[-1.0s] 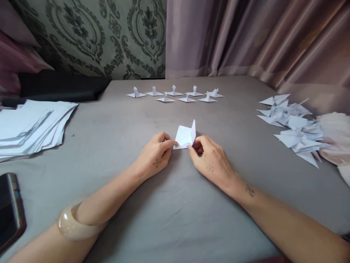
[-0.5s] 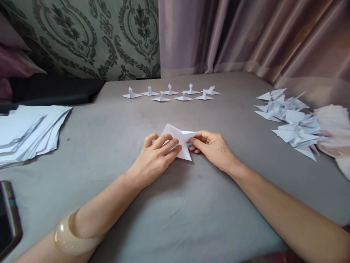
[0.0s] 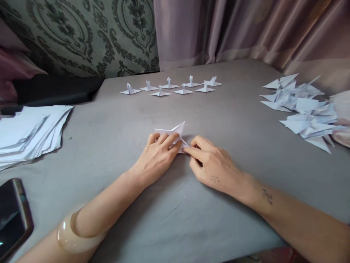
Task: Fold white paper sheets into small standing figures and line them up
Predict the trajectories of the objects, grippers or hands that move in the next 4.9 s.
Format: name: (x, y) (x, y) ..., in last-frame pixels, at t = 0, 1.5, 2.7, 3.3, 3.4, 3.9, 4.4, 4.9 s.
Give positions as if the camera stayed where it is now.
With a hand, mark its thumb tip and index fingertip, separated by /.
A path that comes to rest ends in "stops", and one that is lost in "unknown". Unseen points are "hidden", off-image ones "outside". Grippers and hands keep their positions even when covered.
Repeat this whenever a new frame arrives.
left hand: (178, 149)/(181, 144) (180, 142)/(179, 147) (180, 140)/(177, 144) (179, 140)/(177, 143) (179, 140)/(177, 143) (179, 140)/(177, 144) (174, 141)/(176, 138) (171, 141)/(174, 138)
right hand: (197, 155)/(185, 155) (196, 144)/(193, 147) (195, 143)/(198, 146) (193, 140)/(200, 140) (193, 141)/(200, 140) (189, 150)/(186, 152) (184, 156)/(182, 147) (186, 155)/(183, 150)

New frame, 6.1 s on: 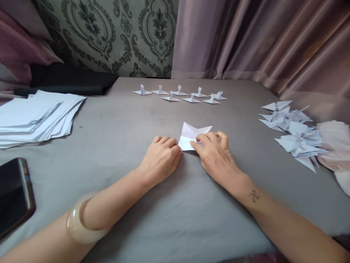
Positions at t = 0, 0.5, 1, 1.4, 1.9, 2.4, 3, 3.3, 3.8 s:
left hand: (181, 151)/(179, 154) (183, 152)/(181, 154) (179, 149)/(179, 153) (179, 148)/(180, 151) (179, 148)/(178, 151) (178, 148)/(175, 146) (169, 146)/(175, 145) (176, 148)/(188, 150) (180, 155)/(184, 156)
right hand: (202, 147)/(193, 145) (200, 150)/(191, 150) (195, 146)/(195, 152) (196, 142)/(197, 151) (198, 142)/(197, 148) (194, 142)/(195, 147) (195, 142)/(195, 147) (196, 142)/(194, 148) (208, 145)/(205, 148)

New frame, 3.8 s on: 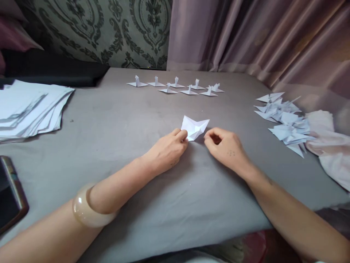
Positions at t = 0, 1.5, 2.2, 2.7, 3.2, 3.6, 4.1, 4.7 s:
white folded paper figure: (193, 129) (190, 129) (187, 129) (186, 129) (190, 129) (193, 129) (186, 129) (186, 130)
left hand: (181, 146)/(185, 148) (179, 141)/(183, 140) (177, 134)/(178, 135) (175, 133)/(177, 133) (175, 135)/(188, 132) (181, 138)/(189, 136) (182, 139)/(185, 143) (192, 139)/(186, 144)
right hand: (209, 136)/(205, 139) (200, 148)/(191, 144) (192, 155)/(185, 144) (188, 157)/(182, 143) (198, 152)/(194, 147) (200, 136)/(204, 128) (204, 130)/(199, 118) (200, 143)/(196, 143)

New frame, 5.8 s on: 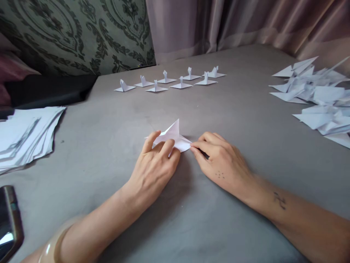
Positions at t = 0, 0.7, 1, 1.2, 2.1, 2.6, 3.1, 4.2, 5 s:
white folded paper figure: (174, 137) (171, 135) (171, 134) (171, 133) (171, 133) (171, 133) (170, 133) (170, 134) (181, 132)
left hand: (168, 153)/(175, 158) (167, 150)/(174, 155) (172, 147)/(172, 156) (169, 146)/(172, 152) (170, 143)/(173, 150) (169, 144)/(172, 150) (171, 144)/(173, 150) (167, 145)/(171, 146) (158, 147)/(167, 144)
right hand: (195, 148)/(191, 150) (191, 147)/(191, 150) (191, 146)/(190, 148) (191, 144)/(192, 148) (193, 143)/(196, 145) (191, 151)/(182, 148) (187, 159)/(183, 145) (176, 162)/(169, 150) (187, 148)/(179, 145)

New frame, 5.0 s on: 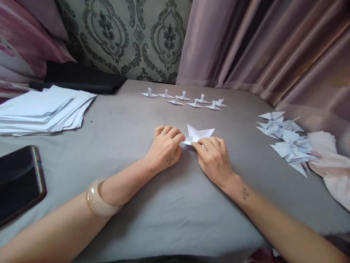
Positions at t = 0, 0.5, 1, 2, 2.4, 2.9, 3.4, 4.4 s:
left hand: (177, 143)/(184, 142) (183, 150)/(187, 150) (187, 150)/(186, 150) (183, 145)/(183, 150) (183, 145)/(182, 151) (183, 145)/(181, 147) (178, 144)/(180, 143) (189, 151)/(195, 152)
right hand: (199, 148)/(192, 145) (197, 149)/(192, 149) (198, 148)/(195, 151) (199, 142)/(200, 149) (199, 141)/(201, 148) (197, 140)/(199, 146) (197, 141)/(198, 146) (211, 149)/(207, 153)

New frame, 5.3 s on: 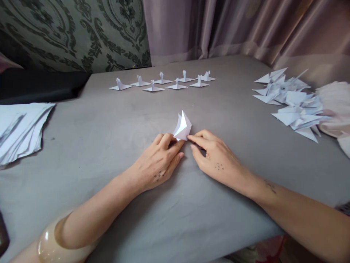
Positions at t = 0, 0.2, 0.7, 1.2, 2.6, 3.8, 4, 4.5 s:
left hand: (183, 155)/(188, 144) (183, 155)/(187, 144) (181, 155)/(186, 142) (175, 146)/(181, 138) (155, 133)/(163, 130) (172, 141)/(177, 140) (163, 130)/(165, 128) (170, 139)/(173, 130)
right hand: (195, 146)/(185, 138) (195, 147)/(185, 138) (194, 146)/(186, 138) (193, 149)/(185, 143) (186, 152)/(180, 144) (204, 131)/(198, 134) (205, 131)/(200, 124) (197, 131)/(191, 132)

